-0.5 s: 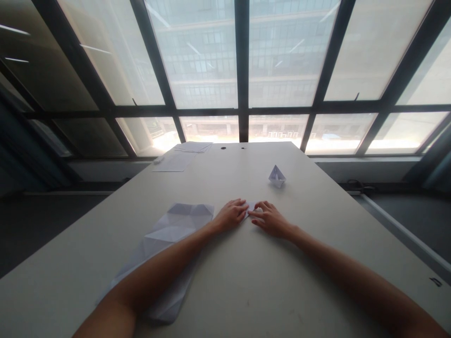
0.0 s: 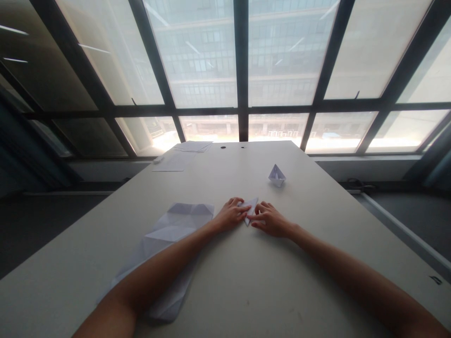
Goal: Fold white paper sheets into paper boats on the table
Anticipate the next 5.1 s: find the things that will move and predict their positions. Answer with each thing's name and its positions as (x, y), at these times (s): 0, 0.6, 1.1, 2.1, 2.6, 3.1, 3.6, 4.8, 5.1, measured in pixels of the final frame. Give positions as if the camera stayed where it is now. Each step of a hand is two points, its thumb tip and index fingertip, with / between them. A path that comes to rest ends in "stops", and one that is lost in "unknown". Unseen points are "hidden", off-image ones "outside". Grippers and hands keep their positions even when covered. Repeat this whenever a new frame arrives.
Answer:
right hand: (252, 226)/(247, 220) (253, 224)/(246, 221) (259, 209)/(257, 206) (259, 209)/(258, 202) (258, 209)/(257, 208) (259, 211)/(257, 211) (257, 214)/(255, 213) (253, 212)/(253, 208) (248, 218)/(250, 213)

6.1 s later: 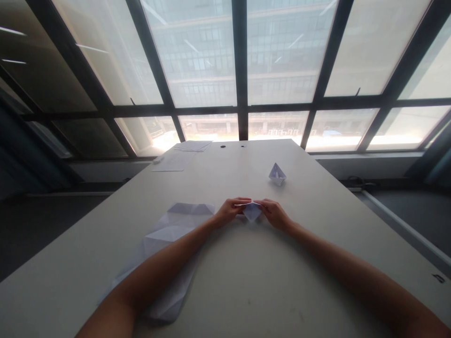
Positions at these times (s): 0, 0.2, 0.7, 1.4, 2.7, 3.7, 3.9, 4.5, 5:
folded white paper boat: (252, 211) (252, 208) (253, 214) (252, 213) (255, 213) (252, 211) (252, 211) (254, 213) (252, 221)
left hand: (250, 207)/(253, 203) (250, 208)/(252, 203) (251, 212)/(254, 209) (252, 218)/(254, 203) (253, 218)/(259, 206) (250, 215)/(252, 205) stops
right hand: (258, 206)/(253, 203) (258, 206)/(253, 202) (257, 210)/(253, 205) (252, 219)/(250, 203) (252, 217)/(252, 202) (253, 219)/(251, 204) (253, 218)/(250, 203) (256, 210)/(254, 201) (254, 213)/(252, 211)

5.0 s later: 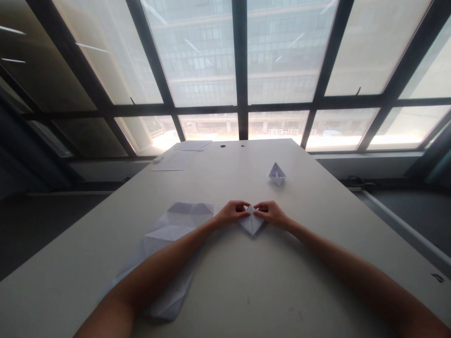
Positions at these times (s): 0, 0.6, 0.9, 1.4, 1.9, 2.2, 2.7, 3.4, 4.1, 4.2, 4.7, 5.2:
folded white paper boat: (252, 221) (251, 227) (252, 227) (253, 219) (253, 208) (253, 204) (251, 206) (251, 208) (250, 199) (249, 197) (245, 203) (248, 214)
left hand: (252, 214)/(252, 208) (253, 216)/(251, 216) (253, 215)/(251, 216) (251, 210)/(249, 211) (243, 198)/(241, 198) (239, 194)/(237, 194) (242, 198)/(242, 198) (244, 197)/(240, 200) (233, 190)/(230, 193) (237, 193)/(234, 190) (243, 198)/(241, 194) (248, 204)/(249, 207)
right hand: (254, 213)/(252, 210) (252, 215)/(254, 218) (253, 214)/(255, 218) (256, 209)/(257, 212) (264, 197)/(265, 201) (268, 194)/(268, 196) (260, 203)/(258, 194) (262, 202)/(260, 203) (269, 195)/(267, 192) (269, 196)/(267, 193) (260, 205)/(257, 203) (252, 215)/(260, 221)

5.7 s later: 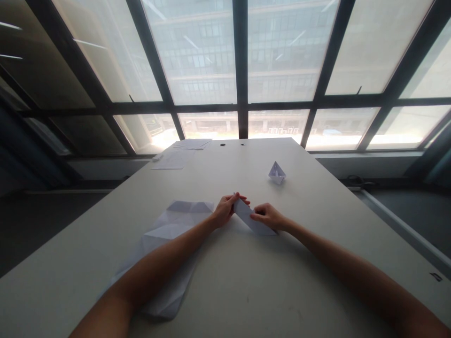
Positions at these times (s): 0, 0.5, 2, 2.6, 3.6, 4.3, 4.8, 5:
folded white paper boat: (249, 217) (250, 213) (246, 201) (248, 205) (249, 210) (247, 210) (254, 208) (255, 207)
left hand: (240, 193)/(246, 199) (247, 202)/(249, 205) (244, 199)/(244, 199) (249, 209)/(249, 207) (248, 205)/(248, 204) (244, 200)/(246, 198) (249, 201)/(249, 193) (249, 202)/(249, 193)
right hand: (251, 217)/(260, 221) (250, 216)/(258, 220) (251, 216)/(254, 221) (250, 217)/(255, 224) (250, 217)/(259, 224) (254, 206)/(257, 221) (258, 210)/(262, 217) (260, 208)/(264, 214)

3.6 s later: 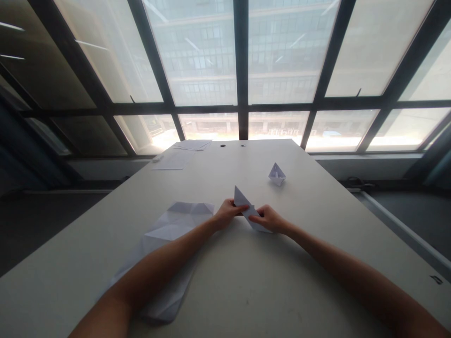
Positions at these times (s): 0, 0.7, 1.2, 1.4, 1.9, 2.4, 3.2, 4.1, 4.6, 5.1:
left hand: (248, 206)/(248, 205) (244, 201)/(246, 199) (249, 203)/(249, 194) (249, 204)/(249, 194) (251, 207)/(255, 198) (252, 212)/(255, 210) stops
right hand: (250, 218)/(259, 225) (254, 207)/(257, 222) (258, 211)/(262, 219) (260, 209)/(264, 215) (260, 207)/(263, 215) (258, 210)/(259, 215) (257, 211)/(257, 212) (260, 213)/(256, 206) (262, 212)/(256, 203) (257, 209)/(259, 204)

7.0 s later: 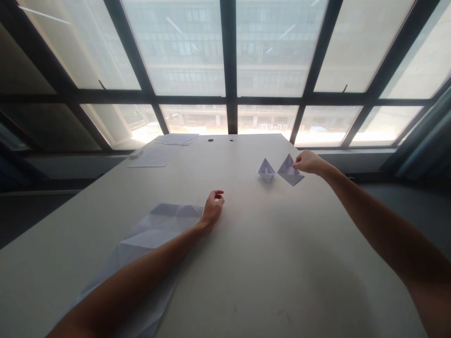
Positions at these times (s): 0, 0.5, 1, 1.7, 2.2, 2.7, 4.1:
creased white paper sheet: (147, 249) (147, 249) (147, 249) (147, 249) (147, 249) (178, 252) (248, 228)
left hand: (223, 200)/(223, 193) (222, 200)/(224, 194) (222, 200)/(223, 194) (231, 190)/(233, 187) (205, 192)/(212, 187) unknown
right hand: (293, 167)/(295, 169) (287, 166)/(289, 161) (287, 165)/(291, 160) (269, 160)/(271, 167) (208, 205)/(209, 201) (206, 201)/(207, 202) (261, 187)/(262, 189)

